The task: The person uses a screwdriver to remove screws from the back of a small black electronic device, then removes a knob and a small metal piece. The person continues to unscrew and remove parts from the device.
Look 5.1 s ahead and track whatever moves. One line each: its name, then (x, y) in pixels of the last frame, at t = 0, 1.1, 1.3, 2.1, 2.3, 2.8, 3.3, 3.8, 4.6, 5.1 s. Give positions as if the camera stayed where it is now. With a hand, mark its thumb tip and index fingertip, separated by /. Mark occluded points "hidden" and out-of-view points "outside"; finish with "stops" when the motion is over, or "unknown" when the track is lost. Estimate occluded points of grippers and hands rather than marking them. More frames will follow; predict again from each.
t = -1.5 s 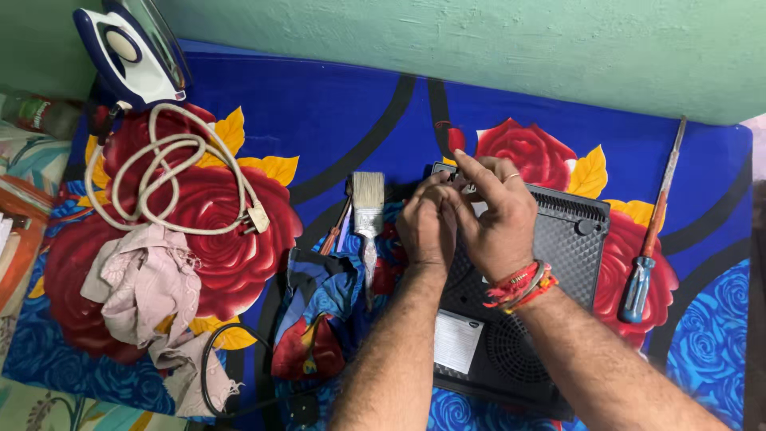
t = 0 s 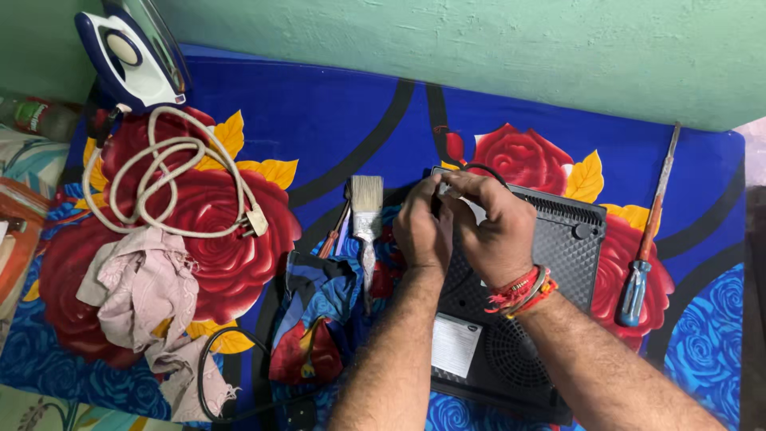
small clear-handled screwdriver: (443, 187) (438, 174) (439, 175) (435, 174) (443, 182) (438, 176) (437, 182) (437, 179) (433, 176) (430, 177)
left hand: (444, 194)/(437, 176) (458, 204)/(444, 180) (457, 200)/(444, 183) (442, 194)/(441, 191) (441, 192)/(437, 183) (445, 191)/(443, 189) (450, 193)/(436, 179) stops
right hand: (449, 196)/(455, 182) (464, 189)/(451, 163) (467, 192)/(451, 168) (447, 198)/(445, 165) (440, 184)/(446, 168) (447, 202)/(447, 166) (450, 191)/(432, 162) (455, 187)/(446, 159) (445, 183)/(436, 156) (450, 196)/(431, 161)

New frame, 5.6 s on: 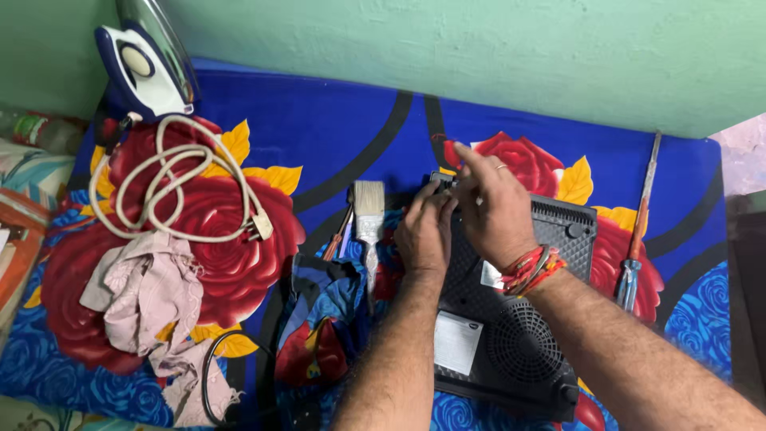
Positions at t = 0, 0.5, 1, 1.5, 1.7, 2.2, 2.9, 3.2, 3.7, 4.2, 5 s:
small clear-handled screwdriver: (462, 175) (462, 178) (462, 178) (485, 174) (520, 175) (574, 196) (468, 353) (442, 378) (412, 383) (412, 384) (416, 379)
left hand: (452, 198)/(445, 195) (452, 196)/(443, 192) (452, 196)/(442, 192) (456, 205)/(447, 191) (483, 256)/(460, 226) (401, 187)/(397, 175) (416, 378)/(397, 353) (423, 375)/(403, 346) (428, 377)/(406, 345) (429, 376)/(407, 346) (428, 375)/(417, 345)
right hand: (464, 185)/(458, 148) (456, 183)/(460, 154) (462, 183)/(458, 152) (479, 184)/(490, 141) (513, 176)/(539, 139) (557, 189)/(600, 169) (467, 364)/(476, 332) (445, 382)/(456, 361) (420, 393)/(420, 378) (420, 391)/(423, 376) (420, 388)/(415, 368)

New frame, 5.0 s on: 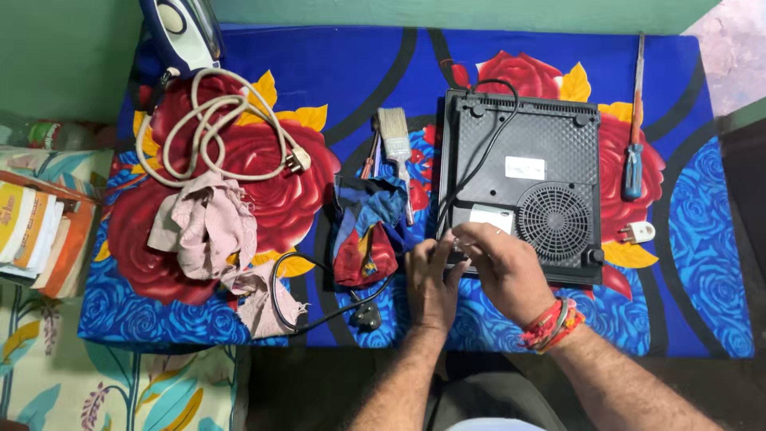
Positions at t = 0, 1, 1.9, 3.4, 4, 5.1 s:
black induction cooktop: (522, 183) (522, 183) (522, 183) (522, 183) (522, 183) (504, 119)
small clear-handled screwdriver: (460, 241) (460, 234) (474, 244) (460, 245) (464, 253) (447, 177)
left hand: (463, 265)/(451, 236) (454, 252)/(448, 234) (454, 240)/(453, 231) (444, 246)/(440, 246) (450, 242)/(443, 244) (446, 184)/(438, 183)
right hand: (464, 249)/(458, 231) (465, 262)/(463, 233) (460, 250)/(471, 225) (462, 248)/(455, 229) (488, 260)/(504, 219) (560, 123)/(565, 121)

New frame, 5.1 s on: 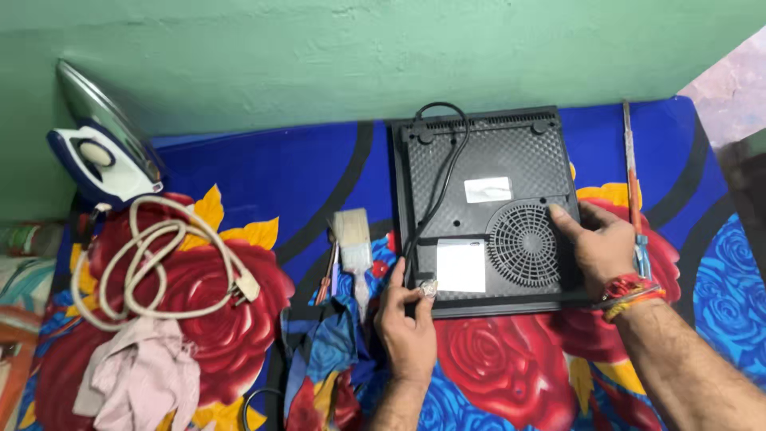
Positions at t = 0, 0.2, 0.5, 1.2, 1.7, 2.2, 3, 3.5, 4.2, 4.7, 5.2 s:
small clear-handled screwdriver: (427, 289) (428, 282) (434, 291) (420, 309) (433, 314) (443, 314) (445, 305) (443, 303) (433, 299) (435, 297) (440, 298)
left hand: (427, 297)/(416, 297) (427, 287)/(418, 294) (430, 285)/(424, 289) (434, 290)/(415, 277) (441, 295)/(418, 274) (443, 302)/(415, 276) stops
right hand: (557, 211)/(563, 205) (565, 213)/(589, 200) (435, 308)/(440, 283) (434, 311)/(423, 299) (446, 309)/(447, 298) (435, 316)/(440, 297) (443, 300)/(442, 288) (440, 303)/(432, 283) (433, 301)/(420, 281) (441, 299)/(428, 281) (432, 302)/(428, 285)

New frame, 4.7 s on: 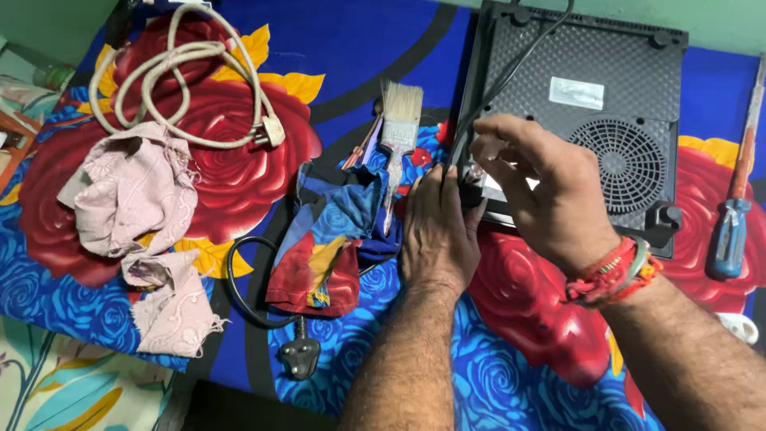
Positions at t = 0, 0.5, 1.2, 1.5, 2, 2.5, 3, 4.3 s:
small clear-handled screwdriver: (482, 157) (489, 157) (481, 148) (478, 152) (472, 151) (484, 147) (482, 143) (485, 136)
right hand: (488, 165)/(481, 127) (475, 166)/(481, 127) (469, 159)/(469, 120) (474, 157)/(471, 112) (468, 162)/(449, 99) (472, 152)/(480, 120) (467, 155)/(476, 114) (473, 147)/(486, 94)

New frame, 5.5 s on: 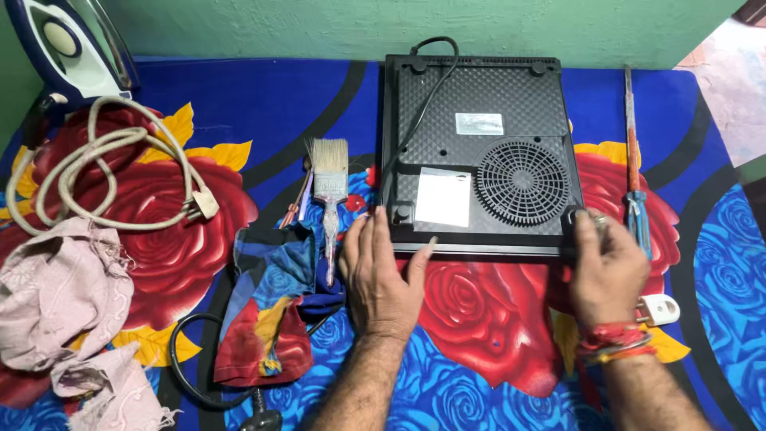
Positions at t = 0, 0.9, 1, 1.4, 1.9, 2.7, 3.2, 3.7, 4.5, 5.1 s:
black induction cooktop: (478, 153) (482, 156) (482, 158) (489, 159) (483, 158) (483, 159) (492, 152) (490, 165) (500, 186) (500, 186)
small clear-handled screwdriver: (597, 223) (600, 229) (601, 239) (639, 245) (623, 208) (579, 79) (559, 72) (549, 71) (558, 13) (458, 51)
left hand: (432, 251)/(380, 207) (408, 223)/(383, 203) (408, 222)/(381, 202) (418, 226)/(382, 216) (414, 214)/(383, 207) (411, 217)/(379, 212) (427, 242)/(391, 232) (421, 269)/(393, 258) (412, 202)/(391, 189) (422, 108)/(397, 77)
right hand: (584, 217)/(584, 214) (583, 224)/(589, 225) (582, 235)/(587, 233) (611, 225)/(615, 230) (597, 197)/(598, 202) (556, 79)/(558, 70) (535, 85)/(544, 62) (539, 77)/(544, 63) outside/(521, 10) (448, 41)/(447, 53)

